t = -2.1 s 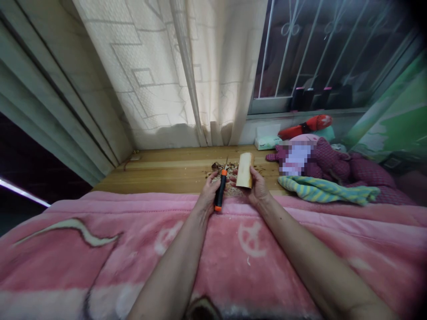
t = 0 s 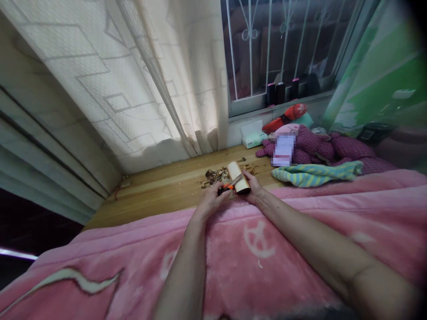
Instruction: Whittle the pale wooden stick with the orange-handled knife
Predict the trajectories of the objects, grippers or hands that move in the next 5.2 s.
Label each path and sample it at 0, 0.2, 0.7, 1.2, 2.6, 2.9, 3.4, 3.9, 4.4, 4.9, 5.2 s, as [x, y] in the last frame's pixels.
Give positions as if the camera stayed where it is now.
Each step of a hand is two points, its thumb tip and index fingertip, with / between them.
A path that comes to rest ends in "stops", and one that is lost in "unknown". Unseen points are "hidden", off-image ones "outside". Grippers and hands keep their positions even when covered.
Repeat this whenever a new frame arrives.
orange and black handled knife: [228, 188] [228, 188] [223, 187] [224, 188] [216, 183] [222, 186] [223, 186] [218, 184] [216, 184] stops
left hand: [230, 191]/[228, 189] [229, 187]/[228, 192] [227, 187]/[223, 191] [230, 187]/[228, 192] [223, 182]/[220, 187] [227, 183]/[225, 189] [227, 184]/[226, 189] [224, 182]/[221, 187] [222, 182]/[219, 188] [224, 183]/[220, 188] [220, 182]/[217, 188]

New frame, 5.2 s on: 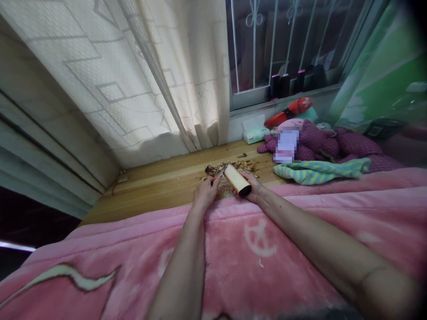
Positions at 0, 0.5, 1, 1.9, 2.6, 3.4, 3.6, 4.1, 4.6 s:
orange and black handled knife: [214, 180] [222, 184] [216, 181] [219, 182] [226, 187] [218, 181] [215, 181] [225, 186] [216, 181]
left hand: [221, 178]/[217, 184] [228, 183]/[225, 187] [223, 179]/[219, 185] [226, 181]/[222, 186] [231, 186]/[228, 190] [223, 179]/[218, 183] [222, 179]/[219, 184] [231, 184]/[228, 188] [224, 179]/[220, 184]

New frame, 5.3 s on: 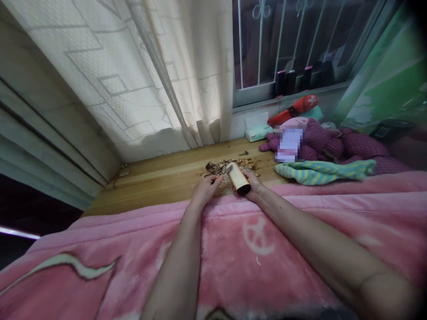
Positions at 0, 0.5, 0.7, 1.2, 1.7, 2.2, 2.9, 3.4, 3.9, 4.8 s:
orange and black handled knife: [216, 179] [224, 184] [222, 182] [218, 179] [221, 180] [222, 182] [213, 178] [223, 183] [213, 179] [220, 181]
left hand: [223, 178]/[220, 182] [229, 183]/[227, 188] [228, 182]/[226, 185] [225, 179]/[221, 183] [227, 179]/[223, 182] [228, 179]/[224, 183] [221, 175]/[217, 181] [228, 181]/[226, 185] [220, 175]/[216, 181] [225, 179]/[222, 183]

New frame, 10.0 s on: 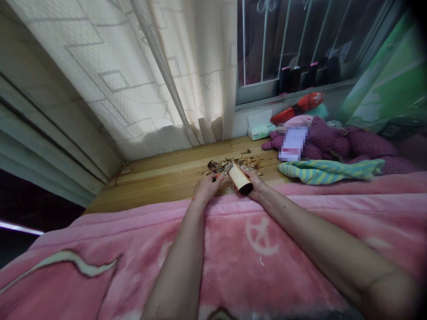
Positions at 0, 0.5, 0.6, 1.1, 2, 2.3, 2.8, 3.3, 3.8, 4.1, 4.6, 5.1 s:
left hand: [224, 175]/[219, 180] [230, 179]/[227, 183] [228, 178]/[225, 182] [229, 179]/[227, 183] [231, 180]/[229, 183] [224, 175]/[219, 179] [227, 176]/[221, 179] stops

